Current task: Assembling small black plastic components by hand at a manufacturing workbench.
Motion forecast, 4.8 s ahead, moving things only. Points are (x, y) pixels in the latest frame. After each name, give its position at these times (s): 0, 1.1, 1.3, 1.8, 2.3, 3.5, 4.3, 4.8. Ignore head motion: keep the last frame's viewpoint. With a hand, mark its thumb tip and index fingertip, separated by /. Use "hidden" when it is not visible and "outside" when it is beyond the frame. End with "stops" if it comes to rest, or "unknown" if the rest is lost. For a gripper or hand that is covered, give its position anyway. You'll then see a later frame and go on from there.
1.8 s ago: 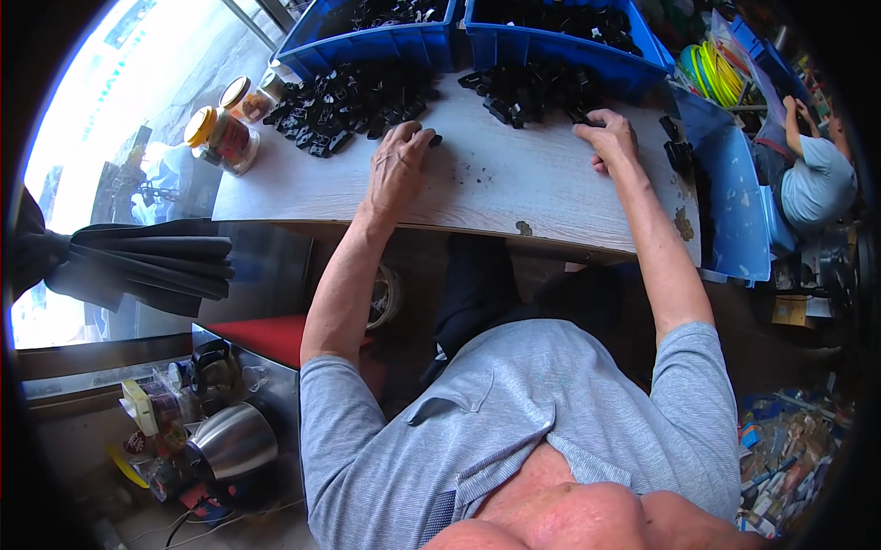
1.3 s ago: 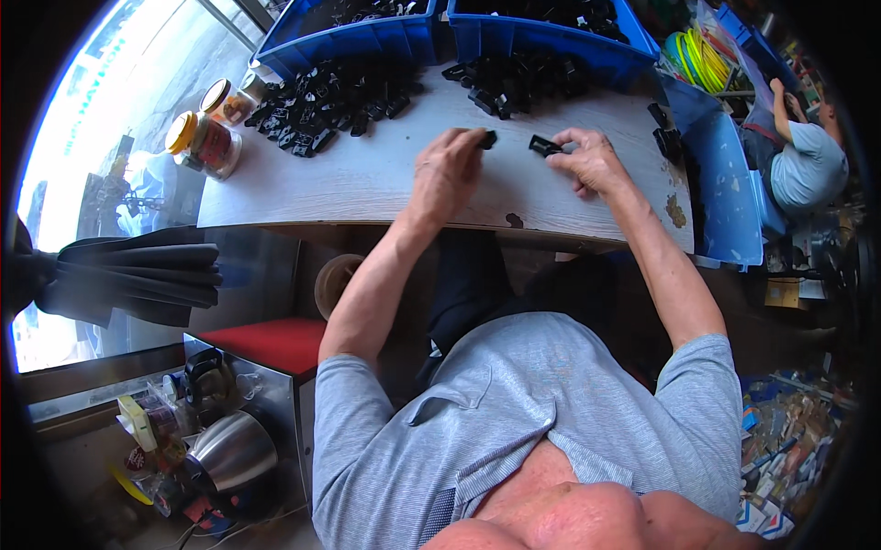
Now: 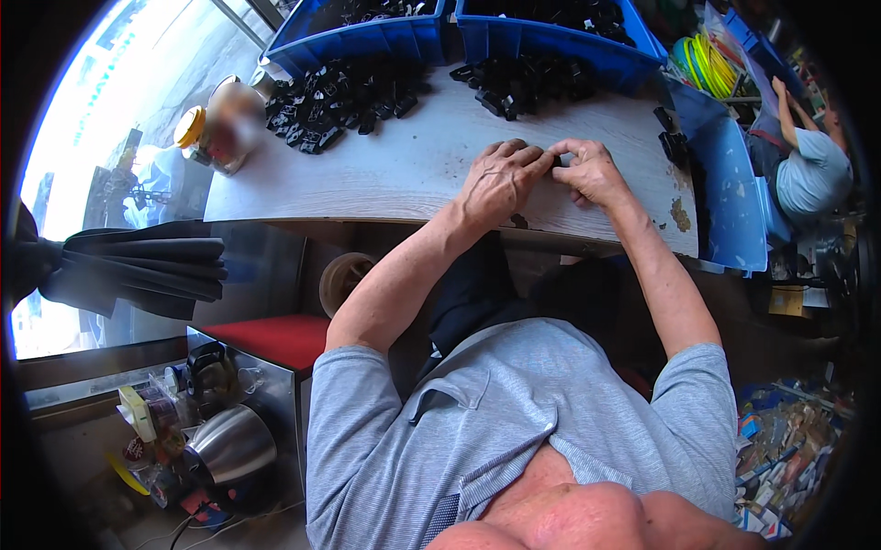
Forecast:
small black plastic insert: hidden (419, 117) (421, 113) (451, 124) (519, 136) hidden hidden hidden
black plastic housing: hidden hidden hidden hidden (556, 140) (569, 145) (595, 128) hidden
left hand: (533, 172)/(555, 150) (411, 121)/(413, 109) (411, 135)/(426, 109) (436, 139)/(443, 119) (515, 149)/(514, 129) (550, 154)/(566, 138) (363, 141)/(376, 123) (410, 159)/(427, 136)
right hand: (556, 172)/(550, 156) (609, 96)/(614, 100) (587, 73)/(597, 83) (586, 87)/(594, 98) (558, 149)/(571, 147) (569, 156)/(560, 140) (592, 134)/(598, 129) (618, 115)/(625, 102)

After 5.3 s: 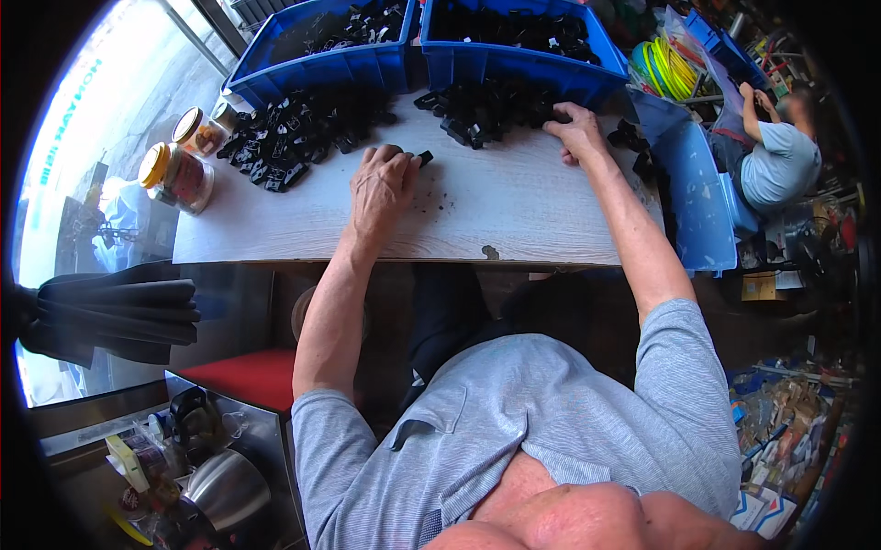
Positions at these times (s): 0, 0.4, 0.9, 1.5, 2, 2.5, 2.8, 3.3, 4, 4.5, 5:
small black plastic insert: (424, 158) (426, 159) (492, 163) hidden hidden hidden hidden hidden hidden hidden hidden
black plastic housing: (559, 117) (545, 138) (529, 161) (526, 177) (528, 177) (584, 140) (622, 144) hidden hidden hidden hidden
small black plastic insert: hidden hidden hidden hidden hidden hidden (407, 134) (413, 139) (418, 136) (518, 164) hidden
black plastic housing: hidden hidden hidden hidden hidden hidden hidden hidden (560, 120) (543, 174) (555, 180)
left hand: (415, 161)/(411, 153) (413, 173)/(418, 151) (479, 174)/(487, 157) (508, 186)/(525, 168) (508, 192)/(526, 165) (400, 137)/(398, 125) (409, 154)/(413, 138) (395, 150)/(403, 127) (408, 151)/(413, 130) (501, 171)/(509, 154) (533, 191)/(551, 172)
right hand: (546, 124)/(552, 108) (550, 138)/(553, 133) (532, 171)/(536, 159) (527, 187)/(522, 172) (526, 188)/(521, 175) (584, 148)/(589, 147) (616, 134)/(623, 129) (562, 118)/(565, 101) (556, 126)/(564, 118) (543, 183)/(550, 172) (547, 188)/(542, 175)

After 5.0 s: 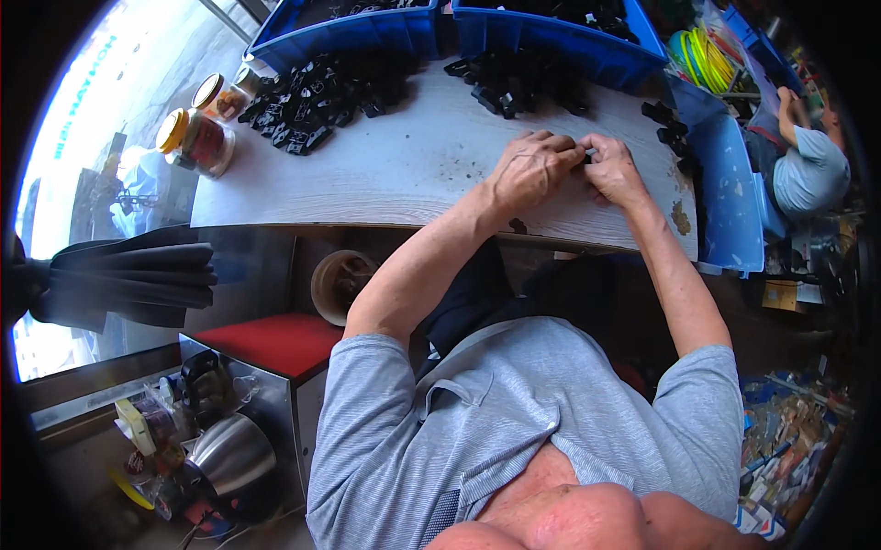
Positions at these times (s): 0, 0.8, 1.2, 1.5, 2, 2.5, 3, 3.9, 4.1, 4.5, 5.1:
black plastic housing: (586, 157) (625, 125) hidden hidden hidden hidden hidden hidden hidden hidden hidden
small black plastic insert: hidden (415, 89) (455, 113) (450, 108) (547, 133) hidden hidden hidden hidden hidden hidden
black plastic housing: hidden hidden hidden (584, 107) (554, 149) (563, 153) (568, 152) hidden hidden hidden hidden
small black plastic insert: hidden hidden hidden hidden hidden hidden hidden (446, 121) (466, 132) (479, 130) hidden
black plastic housing: hidden hidden hidden hidden hidden hidden hidden hidden (580, 100) (571, 113) (544, 153)
left hand: (563, 167)/(583, 149) (419, 108)/(419, 89) (440, 137)/(454, 107) (431, 133)/(444, 105) (531, 142)/(541, 124) (545, 158)/(564, 141) (542, 164)/(565, 140) (430, 136)/(447, 111) (447, 145)/(460, 122) (467, 147)/(476, 124) (522, 157)/(543, 142)
right hand: (578, 165)/(574, 151) (621, 133)/(626, 129) (608, 113)/(619, 109) (570, 117)/(580, 103) (559, 159)/(560, 146) (563, 164)/(558, 148) (564, 164)/(560, 147) (599, 108)/(610, 109) (565, 107)/(583, 104) (567, 125)/(576, 119) (549, 166)/(543, 149)

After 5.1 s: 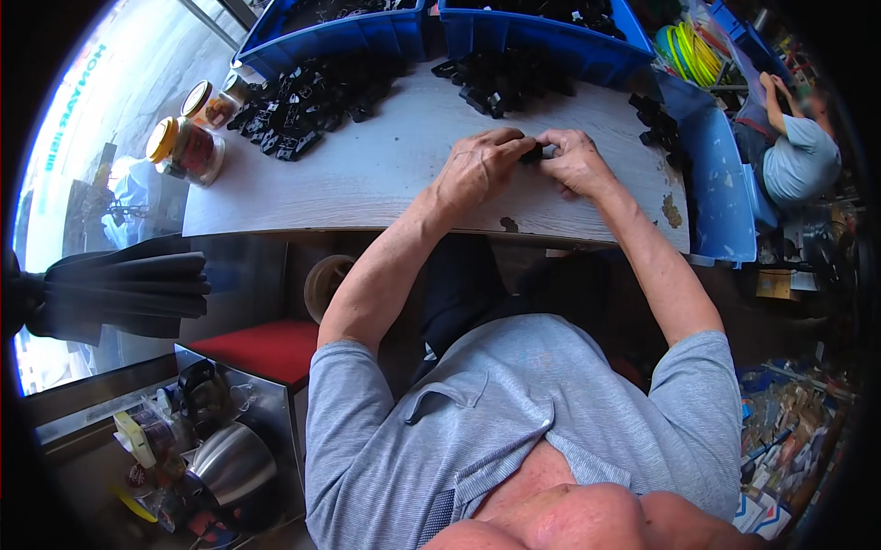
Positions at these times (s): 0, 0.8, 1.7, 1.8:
left hand: (513, 156)/(533, 140) (452, 117)/(455, 94) (429, 131)/(435, 111) (430, 131)/(435, 110)
right hand: (539, 165)/(532, 148) (537, 156)/(540, 146) (560, 94)/(571, 80) (559, 94)/(569, 81)

